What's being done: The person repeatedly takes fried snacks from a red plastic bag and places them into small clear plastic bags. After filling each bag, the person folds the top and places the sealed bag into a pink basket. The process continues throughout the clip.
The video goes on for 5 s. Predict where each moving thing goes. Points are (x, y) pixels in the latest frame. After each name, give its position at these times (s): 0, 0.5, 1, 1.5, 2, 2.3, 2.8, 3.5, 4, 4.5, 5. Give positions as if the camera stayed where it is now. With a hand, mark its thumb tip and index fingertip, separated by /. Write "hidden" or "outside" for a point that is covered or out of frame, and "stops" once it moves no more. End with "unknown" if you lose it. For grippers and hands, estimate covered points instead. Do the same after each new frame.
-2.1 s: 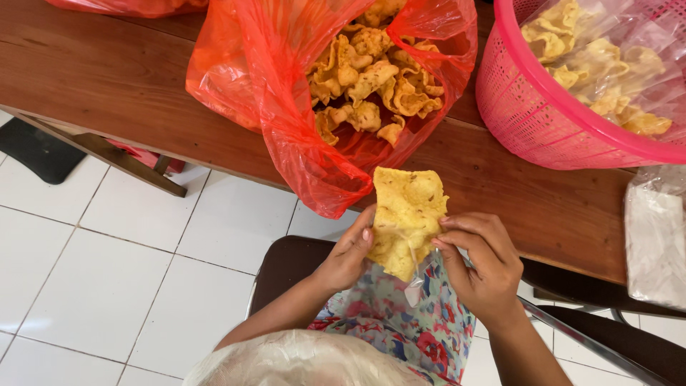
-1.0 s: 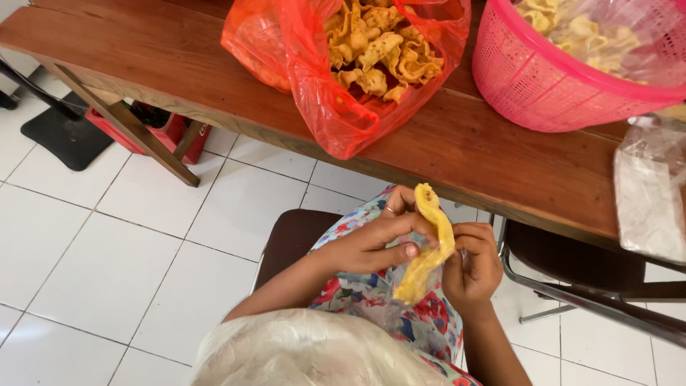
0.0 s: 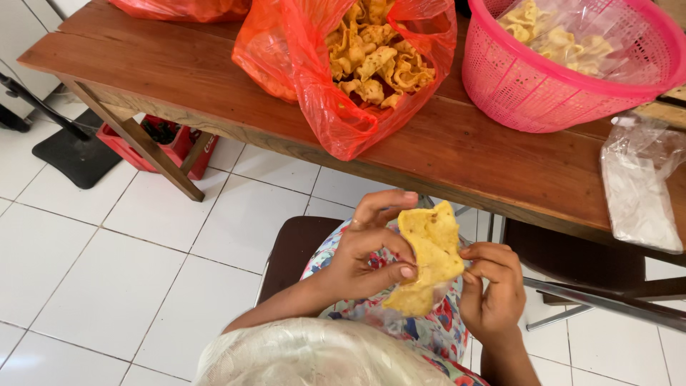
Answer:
small clear plastic bag: (407, 293) (411, 297) (400, 272) (413, 268) (418, 279) (413, 279) (417, 280) (401, 293) (411, 290) (413, 287) (420, 278)
large flat yellow fried cracker: (431, 242) (439, 254) (420, 235) (416, 227) (407, 232) (406, 236) (416, 234) (403, 254) (408, 261) (410, 258) (415, 252)
left hand: (414, 271)/(408, 260) (408, 255)/(398, 253) (417, 256)/(420, 226) (406, 251)/(400, 244) (391, 239)/(384, 237) (389, 239)/(383, 239) (398, 251)/(389, 248) (390, 269)/(383, 267) (400, 253)/(390, 254) (410, 242)/(403, 240) (420, 234)/(414, 228)
right hand: (463, 263)/(472, 267) (469, 270)/(477, 275) (446, 254)/(453, 250) (426, 268)/(435, 263) (421, 255)/(419, 240) (411, 259)/(414, 249) (423, 277)/(431, 272) (407, 286)/(411, 281) (419, 261)/(426, 264) (428, 247)/(431, 250) (441, 239)/(431, 237)

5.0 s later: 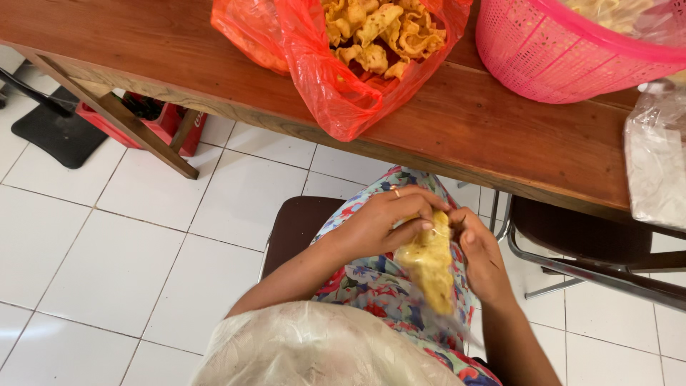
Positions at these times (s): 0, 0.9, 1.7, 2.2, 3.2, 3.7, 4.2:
small clear plastic bag: (432, 272) (427, 255) (439, 263) (441, 274) (419, 225) (405, 221) (401, 222)
large flat yellow fried cracker: (427, 244) (434, 247) (443, 256) (443, 268) (428, 223) (418, 204) (407, 203)
left hand: (433, 227)/(426, 221) (418, 232)/(416, 223) (424, 239)/(429, 230) (425, 228)/(421, 227) (451, 192)/(455, 142) (412, 214)/(433, 183) (402, 209)/(429, 195)
right hand: (454, 228)/(443, 226) (455, 251)/(459, 224) (457, 290)/(461, 244) (486, 284)/(507, 277) (471, 208)/(464, 206) (454, 216)/(446, 188) (435, 204)/(435, 204)

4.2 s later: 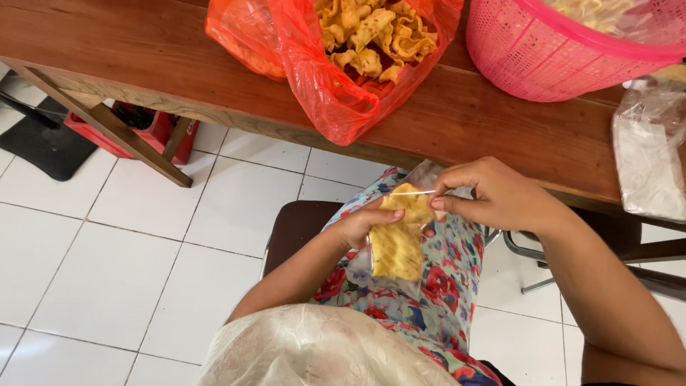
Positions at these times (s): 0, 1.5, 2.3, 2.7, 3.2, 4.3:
small clear plastic bag: (402, 225) (381, 177) (381, 184) (381, 189) (380, 185) (405, 208)
large flat yellow fried cracker: (407, 206) (380, 167) (380, 175) (381, 178) (379, 174) (414, 197)
left hand: (402, 212)/(427, 197) (349, 181)/(381, 167) (353, 183)/(378, 174) (355, 187)/(377, 179) (349, 182)/(377, 177) (382, 188)/(412, 187)
right hand: (435, 207)/(435, 207) (388, 21)/(384, 25) outside outside outside (477, 157)/(455, 142)

